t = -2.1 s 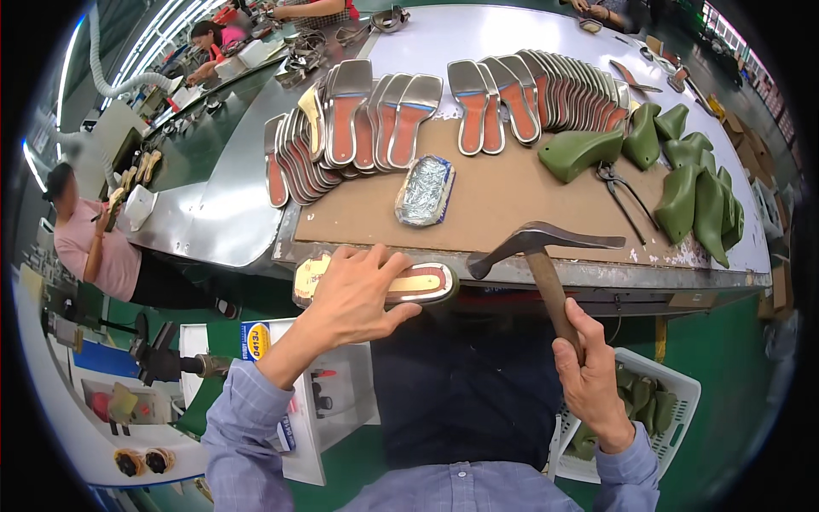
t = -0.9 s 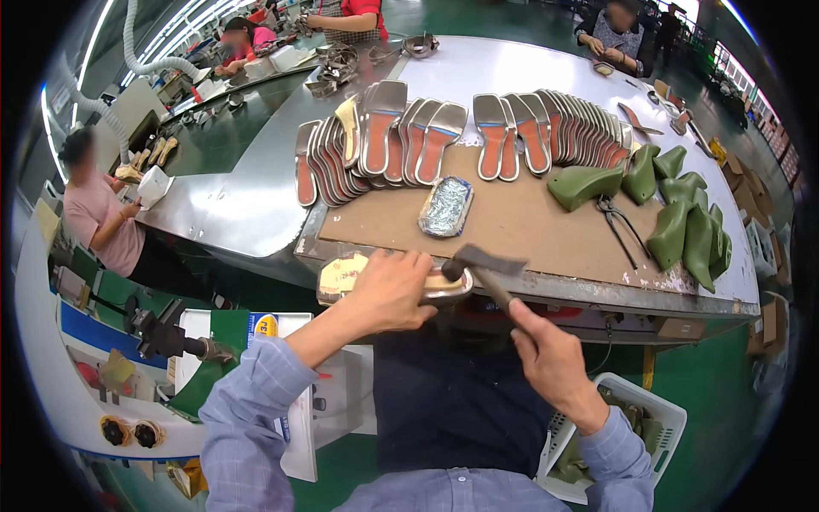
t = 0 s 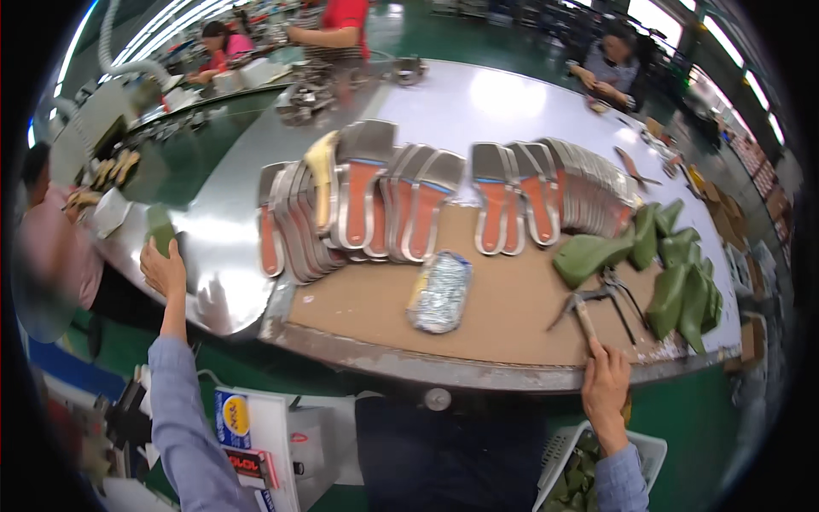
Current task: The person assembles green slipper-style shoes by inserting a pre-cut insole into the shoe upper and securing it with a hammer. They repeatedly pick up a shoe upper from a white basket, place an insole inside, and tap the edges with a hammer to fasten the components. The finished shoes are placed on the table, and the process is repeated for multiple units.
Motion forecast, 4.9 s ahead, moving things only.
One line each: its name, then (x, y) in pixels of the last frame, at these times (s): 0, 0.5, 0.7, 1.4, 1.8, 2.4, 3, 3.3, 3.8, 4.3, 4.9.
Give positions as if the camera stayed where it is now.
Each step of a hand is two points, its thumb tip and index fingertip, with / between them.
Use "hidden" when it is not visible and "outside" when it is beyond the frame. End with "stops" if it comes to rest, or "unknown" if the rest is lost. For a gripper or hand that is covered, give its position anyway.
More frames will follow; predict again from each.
wooden-handled cobbler's hammer: (587, 326) (595, 330) (595, 330) (595, 330) (595, 330) (595, 330) (595, 330) (595, 330) (595, 330) (595, 330) (580, 341)
green shoe last: (160, 230) (151, 259) stops
green shoe last: (708, 284) (708, 284) (708, 284) (708, 284) (701, 286) (693, 331) (409, 450) (381, 428) (405, 426) (390, 427) (427, 429)
green shoe last: (694, 305) (694, 305) (694, 305) (685, 284) (660, 288) stops
silver-edged red and tan insole: (269, 224) (245, 194) (144, 204) (372, 330) (415, 344) (551, 345) (371, 359) (367, 372) (387, 375) (371, 381) (369, 378)
left hand: (171, 240)/(152, 240) (234, 220)/(227, 216) (156, 222)/(155, 226) (374, 343)/(385, 327) (424, 356)/(433, 345) (561, 364)/(545, 336) (274, 397)/(299, 326) (310, 357)/(311, 327) (424, 288)/(423, 286) (436, 328)/(431, 318) (433, 386)/(430, 382)
right hand: (593, 364)/(596, 341) (572, 250)/(611, 239) (555, 244)/(587, 227) (687, 298)/(707, 302) (704, 292)/(714, 292) (693, 359)/(688, 345) (449, 415)/(468, 379) (424, 412)/(420, 386) (421, 414)/(419, 387) (419, 415)/(418, 387) (579, 372)/(580, 344)

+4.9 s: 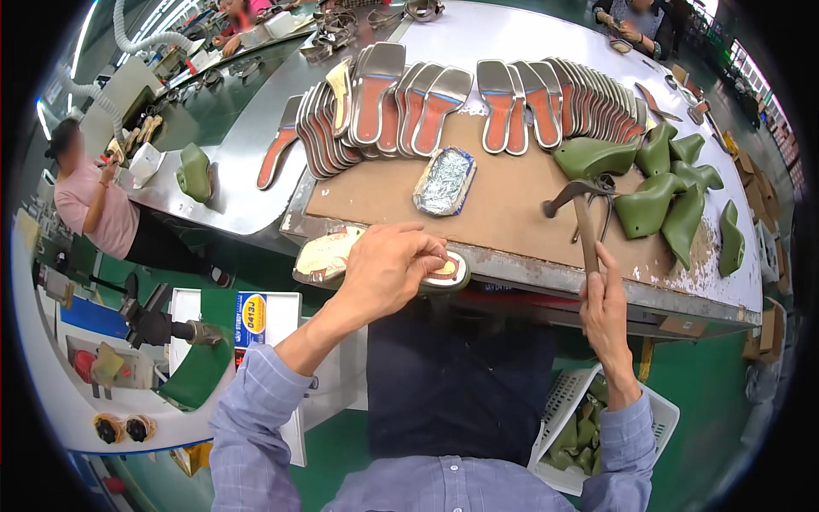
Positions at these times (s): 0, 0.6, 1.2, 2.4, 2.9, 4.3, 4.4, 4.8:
wooden-handled cobbler's hammer: (585, 230) (552, 259) (572, 263) (576, 255) (530, 241) (555, 236) stops
green shoe last: (416, 282) (418, 282) (404, 281) (400, 284) (396, 286) (215, 175) stops
green shoe last: (592, 159) (592, 159) (592, 159) (592, 159) (592, 159) (594, 161) (583, 162) (629, 163)
silver-edged red and tan insole: (381, 259) (381, 260) (385, 263) (389, 261) (383, 264) hidden hidden (228, 181)
silver-edged red and tan insole: (496, 106) (496, 106) (496, 106) (496, 106) (496, 106) (513, 86) (497, 77) (427, 148)
left hand: (437, 261)/(434, 258) (440, 266)/(438, 261) (423, 290)/(421, 246) (429, 287)/(420, 237) (427, 298)/(440, 223) (497, 112)/(468, 87) (491, 106)/(465, 82) (439, 170)/(430, 142)
right hand: (590, 280)/(592, 249) (565, 333)/(570, 290) (566, 336)/(587, 289) (552, 335)/(568, 294) (544, 292)/(546, 255) (601, 149)/(642, 151) (584, 146)/(635, 151) (642, 162)/(638, 156)

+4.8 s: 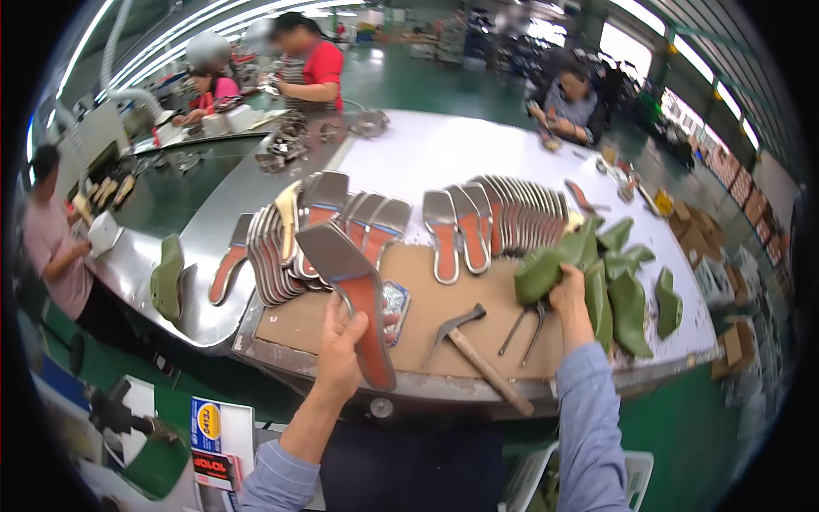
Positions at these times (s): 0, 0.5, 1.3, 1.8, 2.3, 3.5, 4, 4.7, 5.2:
wooden-handled cobbler's hammer: (477, 360) (477, 360) (477, 360) (477, 360) (477, 360) (437, 403) (500, 390) (553, 360) (419, 394)
green shoe last: (550, 266) (390, 347) (303, 419) (318, 417) (317, 416) (325, 420) stops
silver-edged red and tan insole: (354, 297) (367, 279) (307, 397) (320, 398) (315, 394) (317, 398) stops
left hand: (367, 314)/(358, 285) (362, 300)/(400, 300) (288, 354)/(295, 326) (373, 317)/(371, 313) (370, 314)/(376, 303) (375, 400)/(370, 393) (357, 421)/(354, 383) stops
right hand: (563, 261)/(559, 255) (414, 326)/(433, 291) (375, 417)/(356, 384) (372, 416)/(355, 387) (371, 418)/(355, 385) (468, 446)/(458, 417) (496, 442)/(513, 407) (524, 435)/(538, 408) (447, 436)/(441, 406)

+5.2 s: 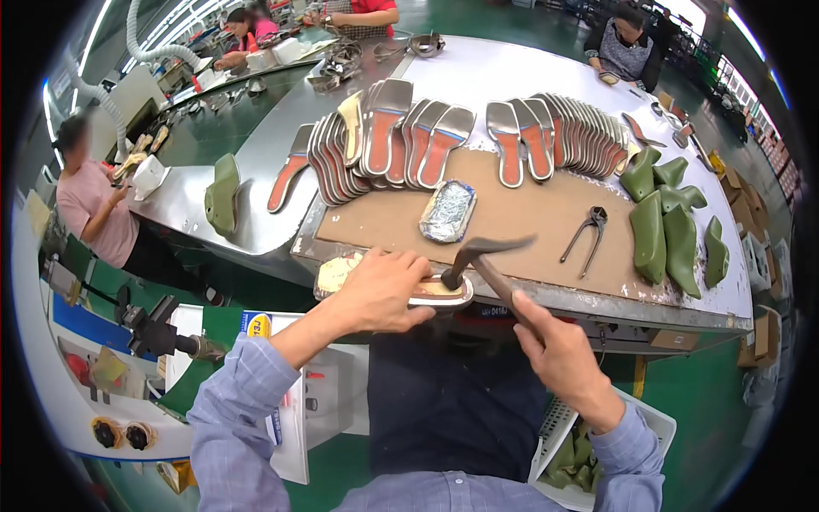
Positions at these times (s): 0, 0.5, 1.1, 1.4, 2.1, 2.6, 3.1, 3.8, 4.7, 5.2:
wooden-handled cobbler's hammer: (496, 279) (563, 252) (551, 257) (554, 257) (557, 264) stops
green shoe last: (403, 303) (376, 316) (238, 203) (211, 183) (164, 183) stops
green shoe last: (640, 173) (640, 173) (640, 173) (640, 173) (640, 173) (640, 173) (640, 173) (624, 230) (392, 290) (421, 302)
green shoe last: (648, 238) (648, 238) (648, 238) (648, 238) (645, 228) (615, 230) stops
green shoe last: (681, 248) (681, 248) (681, 248) (681, 248) (681, 248) (676, 240) (649, 235) stops
silver-edged red and tan insole: (394, 283) (381, 290) (253, 225) hidden hidden hidden hidden hidden hidden (174, 192)
silver-edged red and tan insole: (290, 168) (290, 168) (290, 168) (290, 168) (233, 164) (437, 220) (456, 239) (438, 279) (385, 249) (415, 276)
left hand: (429, 314)/(425, 276) (426, 299)/(442, 239) (235, 224)/(211, 231) (210, 197)/(193, 207) (230, 167)/(231, 175) (364, 236)/(383, 245) (377, 262)/(395, 273) (439, 276)/(445, 267) (311, 255)/(309, 233) (454, 208)/(455, 202)
right hand: (518, 332)/(518, 293) (576, 290)/(572, 258) (572, 290)/(573, 259) (573, 290)/(578, 265) (640, 256)/(664, 248) (679, 245)/(692, 252) (685, 185)/(685, 196) (600, 188)/(607, 165) (444, 309)/(446, 271) (443, 314)/(444, 279)

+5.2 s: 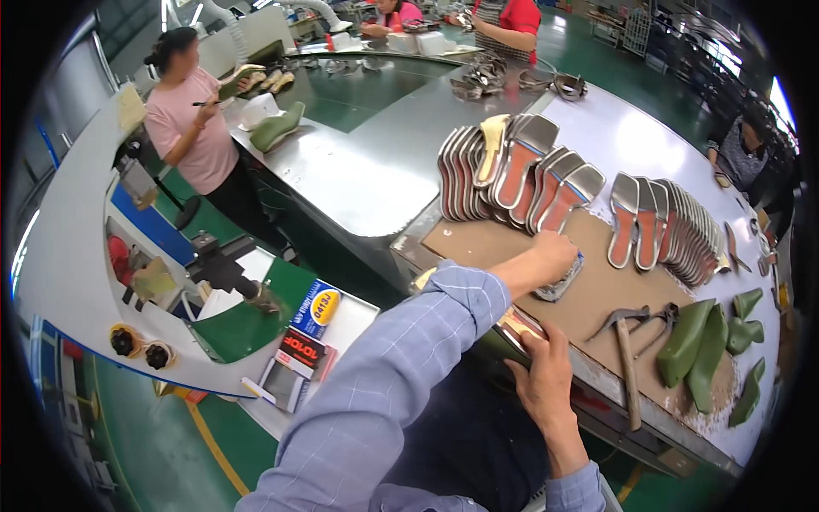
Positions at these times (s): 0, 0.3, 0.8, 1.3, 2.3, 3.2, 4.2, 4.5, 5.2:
wooden-handled cobbler's hammer: (627, 358) (627, 358) (627, 358) (646, 345) (606, 354) (654, 324) (615, 358) (573, 349) (625, 338)
green shoe last: (499, 347) (487, 342) (483, 334) (496, 343) (492, 340) (482, 338) (479, 341) (465, 336) (329, 151)
silver-edged red and tan insole: (509, 325) (498, 316) (478, 313) (480, 316) (482, 316) (482, 316) (479, 316) (464, 317) (368, 210)
left hand: (556, 265)/(559, 259) (563, 266)/(561, 258) (529, 321)/(533, 312) (528, 332)/(529, 326) (534, 350)/(532, 333) (511, 354)/(520, 315) (502, 359)/(527, 276) (497, 359)/(528, 294) (337, 178)/(316, 178)
right hand: (512, 363)/(529, 334) (510, 364)/(526, 335) (523, 367)/(546, 335) (635, 384)/(646, 357) (602, 409)/(625, 369) (629, 401)/(656, 356) (579, 416)/(607, 380) (585, 402)/(595, 371) (628, 381)/(633, 361)

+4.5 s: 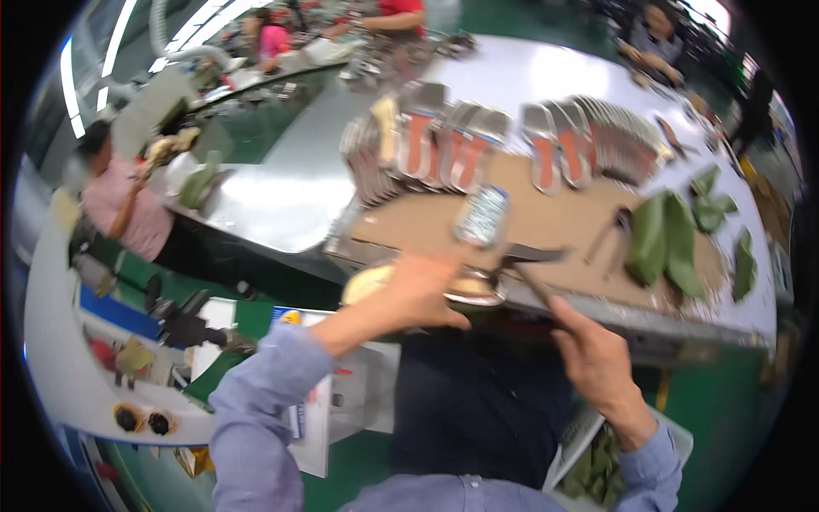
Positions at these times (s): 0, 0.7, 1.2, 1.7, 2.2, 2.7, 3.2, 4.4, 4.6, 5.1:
wooden-handled cobbler's hammer: (535, 284) (594, 261) (593, 272) (593, 272) (593, 272) (593, 272) (593, 272) (593, 272) (589, 258) (599, 275)
green shoe last: (429, 305) (262, 172) (253, 176) stops
green shoe last: (646, 239) (646, 239) (658, 234) (655, 247) (536, 202) (477, 267) (429, 310) (436, 298) (440, 297) (449, 300)
silver-edged red and tan insole: (422, 287) (309, 215) (266, 186) stops
silver-edged red and tan insole: (541, 148) (541, 148) (541, 148) (549, 152) (504, 176) (455, 219) (424, 288) (436, 283) stops
left hand: (467, 317)/(477, 245) (276, 195)/(257, 201) (345, 153)/(338, 134) (559, 158)/(543, 153) (540, 189)/(540, 185) (379, 214)/(412, 185) (471, 224)/(480, 212) (477, 282)/(482, 268) (485, 289)/(485, 282) (483, 290)/(484, 284)
right hand: (569, 334)/(567, 301) (613, 303)/(612, 281) (651, 260)/(681, 243) (667, 282)/(682, 256) (611, 266)/(604, 239) (499, 307)/(525, 266) (479, 318)/(476, 285) (527, 304)/(539, 266) (605, 299)/(605, 272) (600, 334)/(611, 300)

